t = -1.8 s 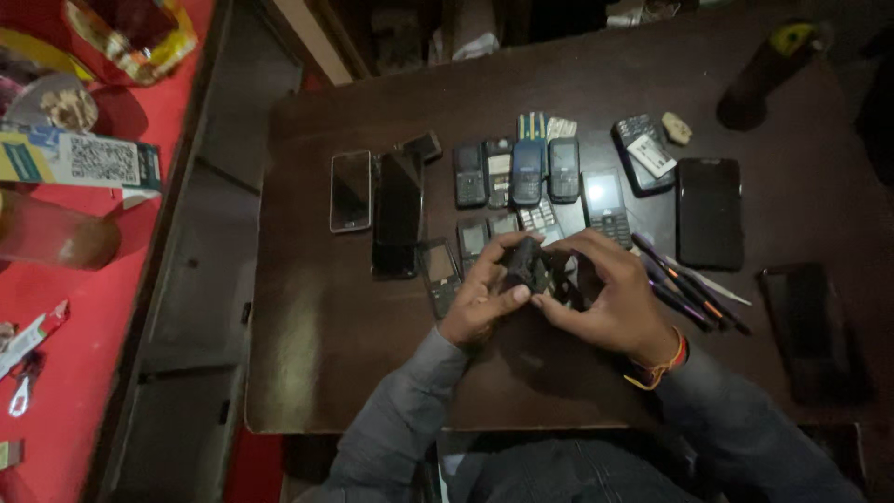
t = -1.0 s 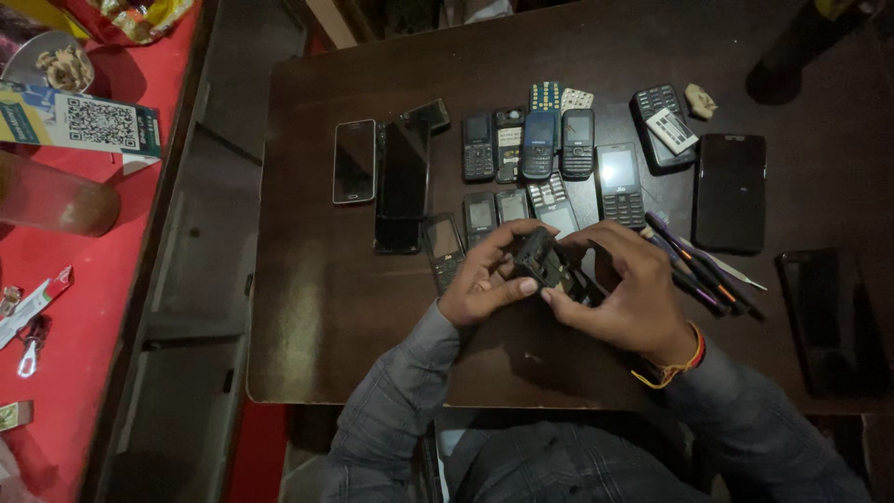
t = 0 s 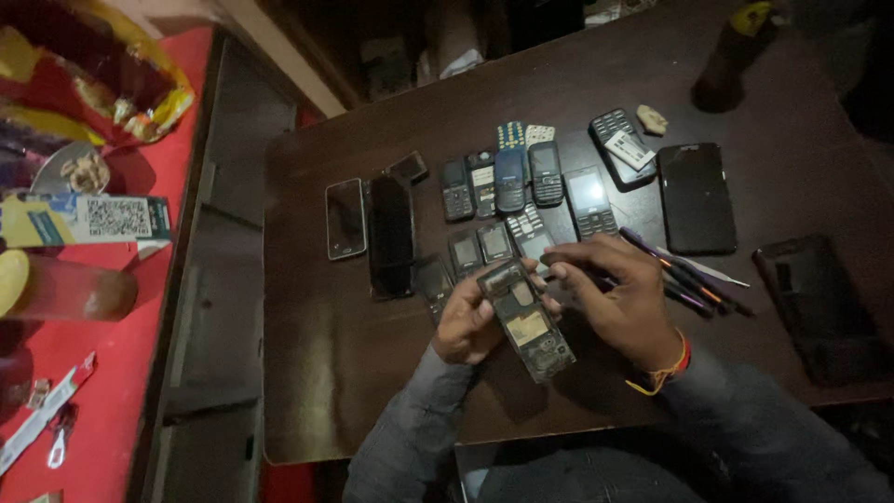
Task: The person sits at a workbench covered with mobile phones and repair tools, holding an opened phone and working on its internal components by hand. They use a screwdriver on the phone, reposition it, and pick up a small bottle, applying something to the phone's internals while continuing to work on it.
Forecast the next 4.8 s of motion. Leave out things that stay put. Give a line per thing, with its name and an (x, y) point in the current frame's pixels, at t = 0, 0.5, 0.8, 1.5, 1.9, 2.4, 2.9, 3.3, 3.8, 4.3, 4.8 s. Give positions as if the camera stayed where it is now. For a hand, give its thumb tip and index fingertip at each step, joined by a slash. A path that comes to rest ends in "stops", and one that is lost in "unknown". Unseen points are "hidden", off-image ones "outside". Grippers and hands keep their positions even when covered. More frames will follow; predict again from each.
opened black keypad phone: (527, 321) (543, 307) (537, 303) (536, 298) (536, 297) (537, 297) (545, 295) (548, 306) (544, 296) (546, 294) (543, 317)
left hand: (488, 308)/(529, 264) (518, 313)/(530, 258) (521, 319)/(531, 263) (525, 321)/(532, 265) (535, 325)/(532, 264) (543, 327)/(539, 265) (555, 328)/(546, 262) (545, 334)/(548, 270) (541, 322)/(542, 259) (554, 325)/(544, 258) (528, 318)/(548, 262)
right hand: (560, 270)/(552, 252) (559, 275)/(557, 261) (559, 281)/(555, 264) (558, 282)/(556, 268) (559, 277)/(563, 266) (560, 284)/(559, 265) (570, 293)/(569, 274) (574, 284)/(569, 276) (567, 274)/(564, 266) (570, 279)/(568, 270) (562, 277)/(559, 282)

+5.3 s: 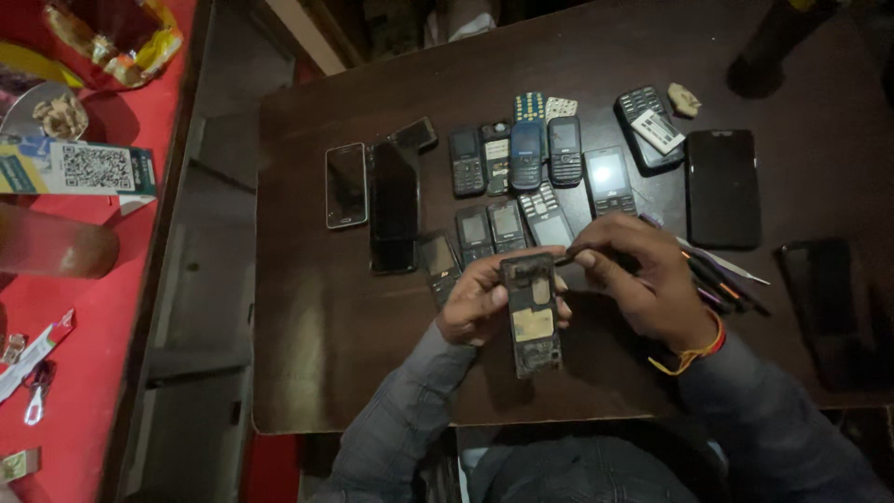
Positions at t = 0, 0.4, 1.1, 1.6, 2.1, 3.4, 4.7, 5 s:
opened black keypad phone: (532, 316) (531, 312) (528, 310) (534, 308) (541, 310) (525, 290) (524, 303) (525, 302)
left hand: (503, 294)/(554, 251) (506, 289)/(551, 259) (506, 295)/(549, 248) (515, 303)/(545, 251) (531, 312)/(544, 262) (520, 257)/(550, 238) stops
right hand: (587, 258)/(578, 255) (586, 270)/(576, 251) (571, 272)/(560, 249) (583, 279)/(564, 248) (578, 282)/(570, 252) (585, 264)/(570, 246) (580, 278)/(573, 271) (579, 274)/(575, 266)

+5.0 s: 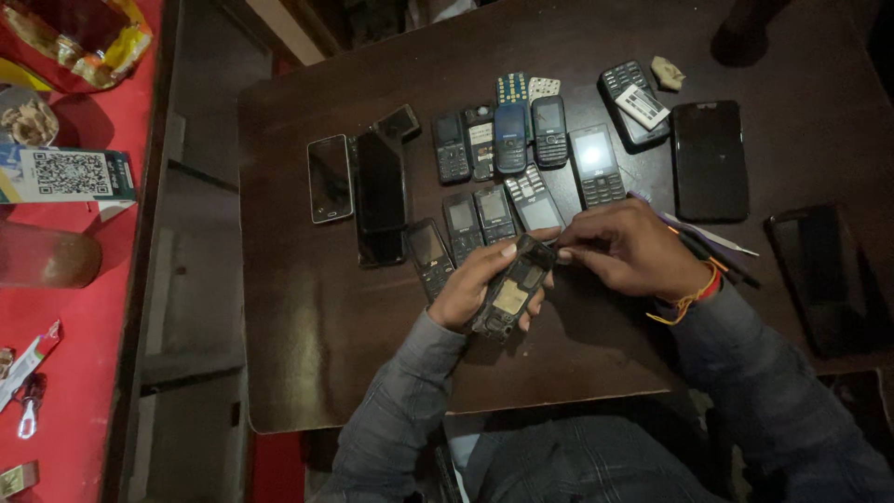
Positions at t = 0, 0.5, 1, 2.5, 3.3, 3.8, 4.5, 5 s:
opened black keypad phone: (514, 288) (501, 268) (503, 247) (510, 246) (508, 242) (511, 251) (488, 237) (508, 247)
flat metal pry tool with yellow label: (556, 242) hidden hidden hidden hidden hidden hidden (624, 241)
left hand: (508, 244)/(549, 231) (480, 231)/(515, 205) (477, 239)/(463, 193) (506, 255)/(473, 190) (500, 258)/(463, 187) (521, 280)/(478, 191) (495, 255)/(438, 180) (509, 263)/(468, 183)
right hand: (566, 257)/(562, 249) (564, 220)/(570, 214) (525, 290)/(540, 227) (539, 254)/(546, 231) (532, 265)/(539, 226) (529, 285)/(543, 223) (619, 258)/(612, 230) (713, 226)/(705, 206)

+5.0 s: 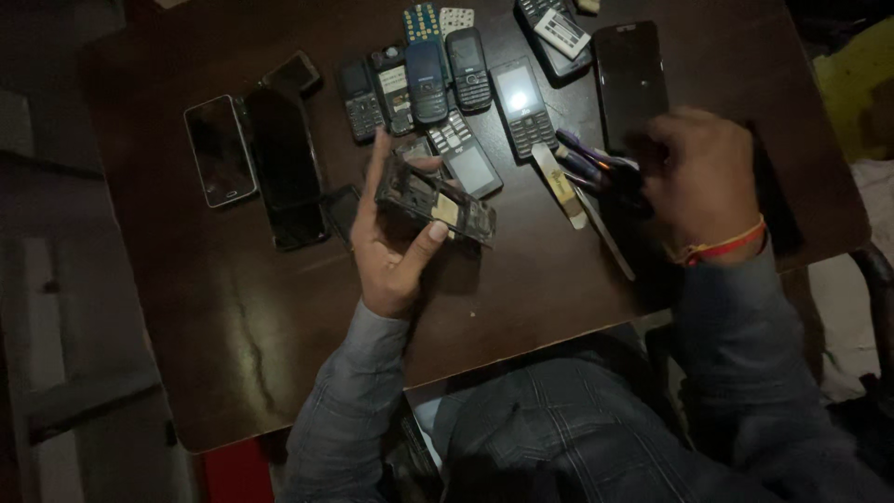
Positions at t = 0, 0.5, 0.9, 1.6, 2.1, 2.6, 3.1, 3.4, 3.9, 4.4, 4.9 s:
opened black keypad phone: (437, 204) (471, 233) (481, 243) (509, 256) (512, 247) (504, 249) (504, 252) (510, 258) (512, 270) stops
blue screwdriver with white cap: (592, 168) (585, 167) (659, 143) (631, 205) (614, 196) (589, 205) (549, 213) (542, 238) (556, 288) (559, 307) (556, 304)
left hand: (440, 223)/(380, 134) (450, 238)/(478, 173) (456, 231)/(493, 175) (509, 264)/(517, 220) (526, 271)/(522, 214) (519, 271)/(517, 218) (516, 279)/(514, 224) (518, 284)/(517, 228) (522, 297)/(517, 244) stops
right hand: (645, 154)/(636, 134) (580, 169)/(587, 160) (649, 160)/(670, 140) (610, 235)/(642, 208) (598, 241)/(636, 202) (589, 245)/(622, 208) (558, 257)/(566, 221) (546, 263)/(543, 234) (552, 267)/(549, 237) (551, 272)/(540, 249) (553, 270)/(539, 250)

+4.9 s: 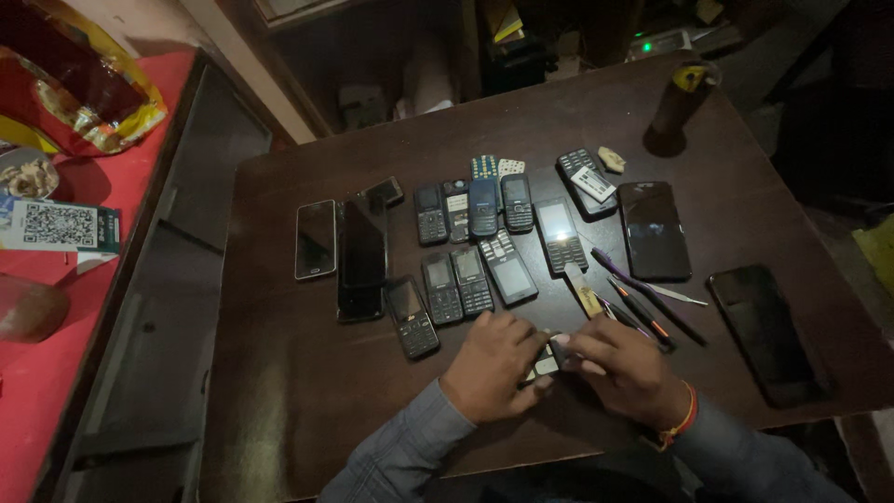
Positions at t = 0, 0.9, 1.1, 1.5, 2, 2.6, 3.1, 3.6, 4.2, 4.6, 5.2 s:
opened black keypad phone: (539, 361) (536, 360) (539, 358) (541, 359) (538, 359) (538, 360) (538, 359) (541, 361) (519, 379) stops
left hand: (547, 385)/(547, 336) (543, 385)/(544, 336) (545, 384)/(546, 335) (546, 385)/(545, 338) (547, 387)/(544, 337) (544, 386)/(545, 336) (543, 383)/(543, 336) (549, 393)/(548, 340) outside outside outside

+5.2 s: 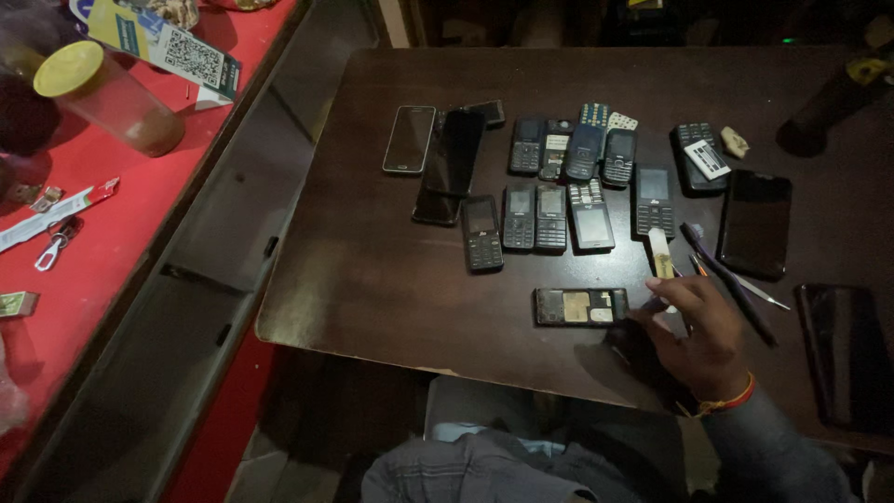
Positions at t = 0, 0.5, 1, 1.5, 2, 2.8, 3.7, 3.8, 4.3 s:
left hand: outside outside (583, 338)/(591, 300) (578, 329)/(579, 287) (577, 326)/(580, 287) (577, 327)/(579, 285) (575, 324)/(569, 290) stops
right hand: (634, 313)/(650, 278) (650, 312)/(646, 277) (640, 320)/(645, 278) (651, 309)/(658, 282) (652, 313)/(654, 282) (652, 312)/(654, 282) (639, 321)/(652, 281) (640, 314)/(652, 277) (648, 313)/(652, 277)

